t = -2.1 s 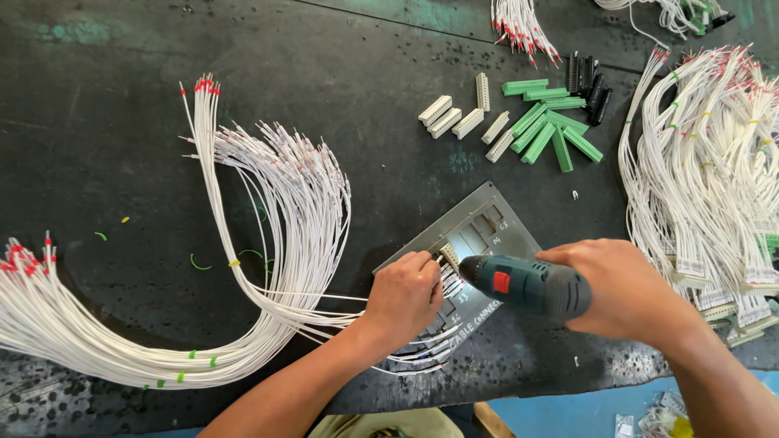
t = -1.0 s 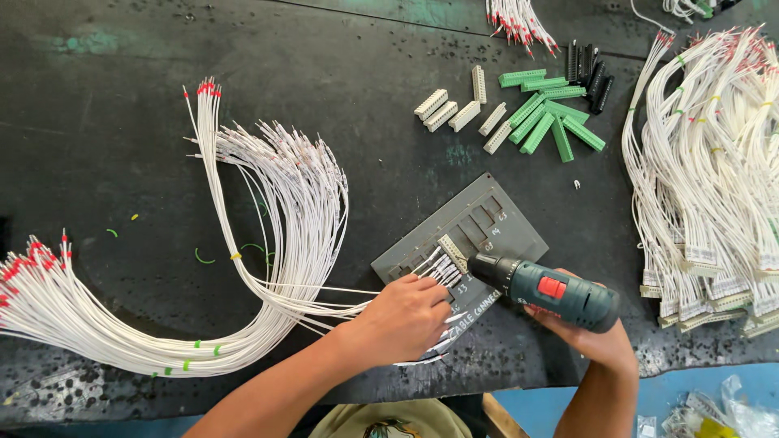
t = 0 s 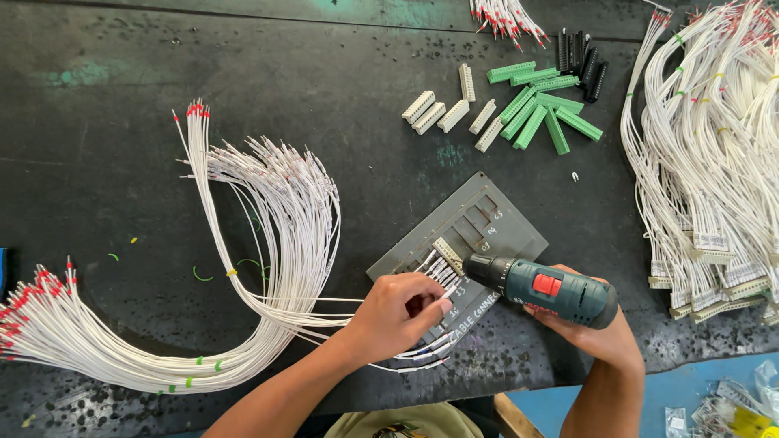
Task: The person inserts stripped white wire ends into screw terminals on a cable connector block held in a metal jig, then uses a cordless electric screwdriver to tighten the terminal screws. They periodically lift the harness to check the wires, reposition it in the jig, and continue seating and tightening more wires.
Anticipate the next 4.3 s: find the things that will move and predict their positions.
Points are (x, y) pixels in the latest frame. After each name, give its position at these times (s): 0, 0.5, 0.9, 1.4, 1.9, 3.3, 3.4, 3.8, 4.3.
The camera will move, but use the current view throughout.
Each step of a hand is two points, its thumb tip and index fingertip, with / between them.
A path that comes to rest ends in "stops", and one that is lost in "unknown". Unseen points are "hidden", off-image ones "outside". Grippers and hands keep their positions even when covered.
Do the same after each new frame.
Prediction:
teal cordless screwdriver: (542, 290) (534, 293) (534, 296) (534, 296) (536, 299) (538, 304) stops
white wire harness with yellow tie: (231, 274) (222, 276) (221, 277) (222, 275) (222, 276) (225, 284) (226, 286) (226, 287) (219, 288)
left hand: (445, 306)/(439, 305) (439, 313)/(435, 313) (432, 306)/(422, 298) (408, 283)/(406, 283) (412, 275)/(403, 282) (423, 298)/(413, 304) stops

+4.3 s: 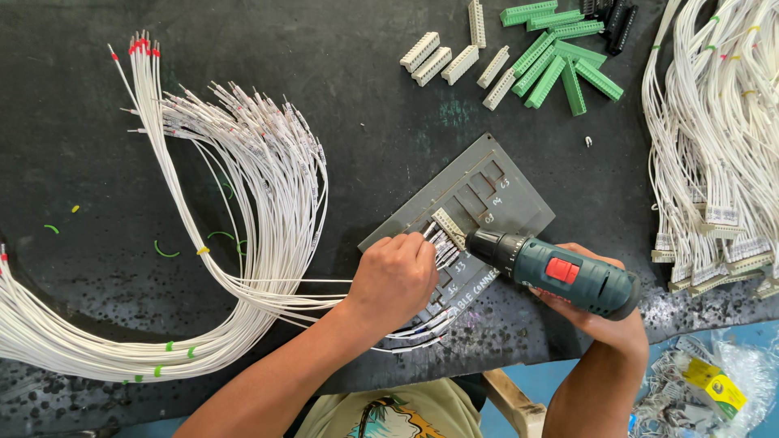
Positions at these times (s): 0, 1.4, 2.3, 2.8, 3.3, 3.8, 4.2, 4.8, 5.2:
teal cordless screwdriver: (555, 274) (546, 256) (516, 244) (532, 219) (533, 235) (539, 249) stops
white wire harness with yellow tie: (203, 252) (223, 244) (236, 250) (236, 229) (211, 237) (206, 247) stops
left hand: (430, 267)/(422, 271) (435, 251)/(430, 252) (439, 258)/(435, 256) (443, 232)/(433, 231) (426, 233)/(424, 229) (423, 237)/(426, 226) (421, 263)/(434, 237) (417, 272)/(420, 251) (417, 257)/(417, 256)
right hand: (538, 294)/(540, 263) (533, 286)/(537, 265) (561, 266)/(526, 218) (537, 251)/(539, 231) (525, 263)/(526, 247) (526, 276)/(528, 258) (529, 277)/(533, 259) (529, 275)/(533, 256) (525, 276)/(527, 259)

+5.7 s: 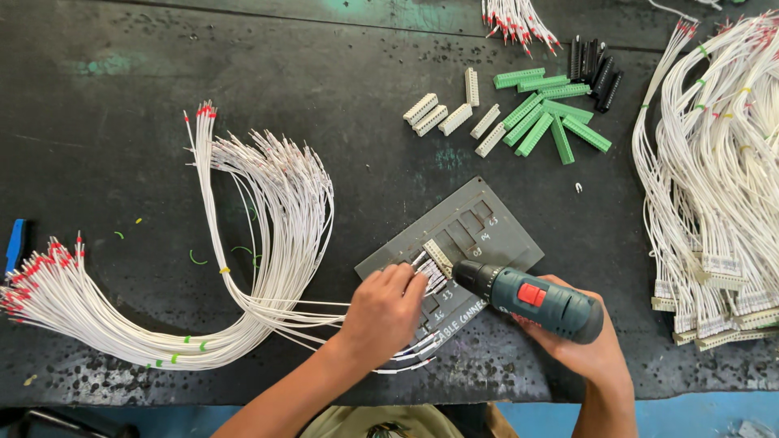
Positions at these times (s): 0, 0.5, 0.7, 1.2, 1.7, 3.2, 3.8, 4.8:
teal cordless screwdriver: (529, 299) (535, 303) (537, 295) (537, 300) (535, 297) (551, 320) (550, 321) (549, 301)
white wire harness with yellow tie: (224, 270) (227, 271) (230, 268) (230, 268) (231, 267) (236, 276) (240, 274) (248, 269)
left hand: (416, 302)/(420, 290) (417, 300)/(430, 275) (419, 303)/(428, 279) (419, 350)/(412, 347) (424, 264)/(423, 264) (419, 278)/(411, 281) (421, 283)/(417, 281) (424, 275)/(422, 275)
right hand: (517, 322)/(519, 298) (522, 326)/(525, 301) (523, 316)/(526, 298) (523, 320)/(527, 295) (520, 318)/(526, 295) (540, 335)/(539, 305) (540, 335)/(538, 303) (532, 327)/(536, 307)

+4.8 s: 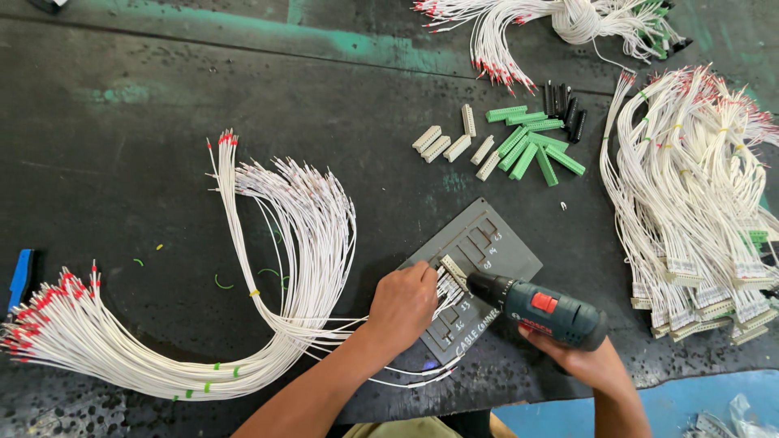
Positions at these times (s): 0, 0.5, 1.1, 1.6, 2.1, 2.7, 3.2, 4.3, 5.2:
teal cordless screwdriver: (539, 309) (529, 294) (508, 265) (515, 269) (518, 287) (520, 292) (522, 293) (520, 296) (527, 262)
left hand: (427, 292)/(426, 292) (426, 295)/(429, 294) (434, 295)/(433, 290) (442, 309)/(444, 299) (435, 384)/(427, 362) (439, 305)/(437, 301) (452, 304)/(441, 303) (443, 313)/(440, 311) (427, 261)/(419, 260)
right hand: (526, 335)/(528, 316) (520, 325)/(521, 304) (538, 284)/(527, 263) (511, 296)/(508, 276) (509, 314)/(512, 298) (510, 316)/(513, 299) (512, 317)/(515, 301) (513, 320)/(514, 303) (513, 285)/(518, 260)

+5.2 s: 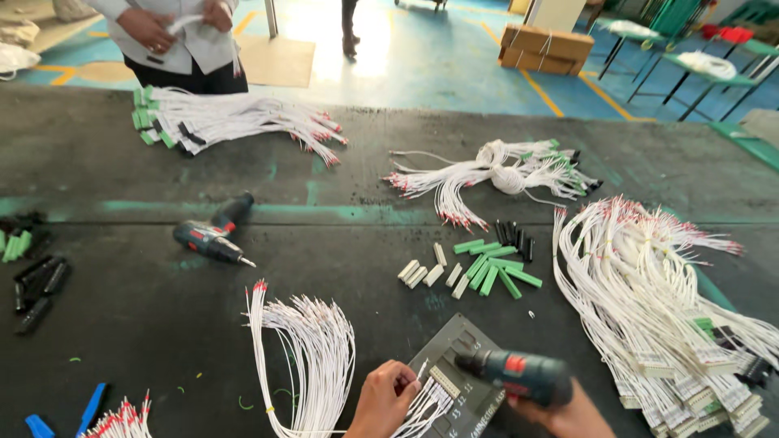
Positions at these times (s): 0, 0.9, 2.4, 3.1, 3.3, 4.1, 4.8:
teal cordless screwdriver: (516, 374) (544, 98) (570, 149) (566, 364) (569, 395) (600, 432) (610, 433)
white wire harness with yellow tie: (269, 410) (275, 403) (272, 408) (270, 412) (266, 412) (264, 426) (264, 429)
left hand: (422, 379)/(415, 378) (434, 375)/(427, 376) (430, 376)/(424, 375) (425, 377)/(418, 379) (422, 385)/(414, 386) (420, 408)/(415, 407) (425, 417)/(417, 420)
right hand: (508, 398)/(508, 373) (495, 98)/(505, 87) (522, 138)/(525, 140) (526, 365)/(522, 347) (532, 394)/(529, 375) (553, 424)/(552, 403) (561, 428)/(560, 405)

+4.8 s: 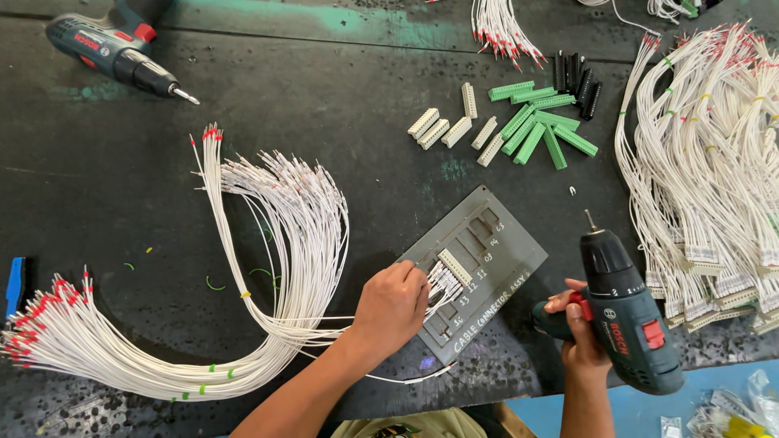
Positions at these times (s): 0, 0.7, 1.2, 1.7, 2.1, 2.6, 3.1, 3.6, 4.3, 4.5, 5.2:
teal cordless screwdriver: (627, 316) (587, 309) (550, 297) (522, 276) (493, 266) (518, 285) (509, 278) (516, 280) (524, 288) (528, 290) (530, 292)
left hand: (427, 287)/(418, 290) (428, 285)/(424, 289) (434, 285)/(429, 290) (434, 285)/(427, 287) (428, 285)/(421, 286) (427, 385)/(421, 369) (434, 300)/(427, 301) (431, 285)/(429, 288) (420, 281)/(415, 279) (414, 274)/(409, 274) (415, 271)/(410, 271)
right hand: (572, 305)/(576, 282) (548, 320)/(549, 311) (540, 328)/(536, 317) (522, 305)/(534, 287) (520, 292)/(522, 277) (516, 317)/(511, 300) (504, 308)/(502, 293) (511, 308)/(508, 295) (515, 315)/(516, 301) (519, 317)/(519, 303) (520, 319)/(522, 301)

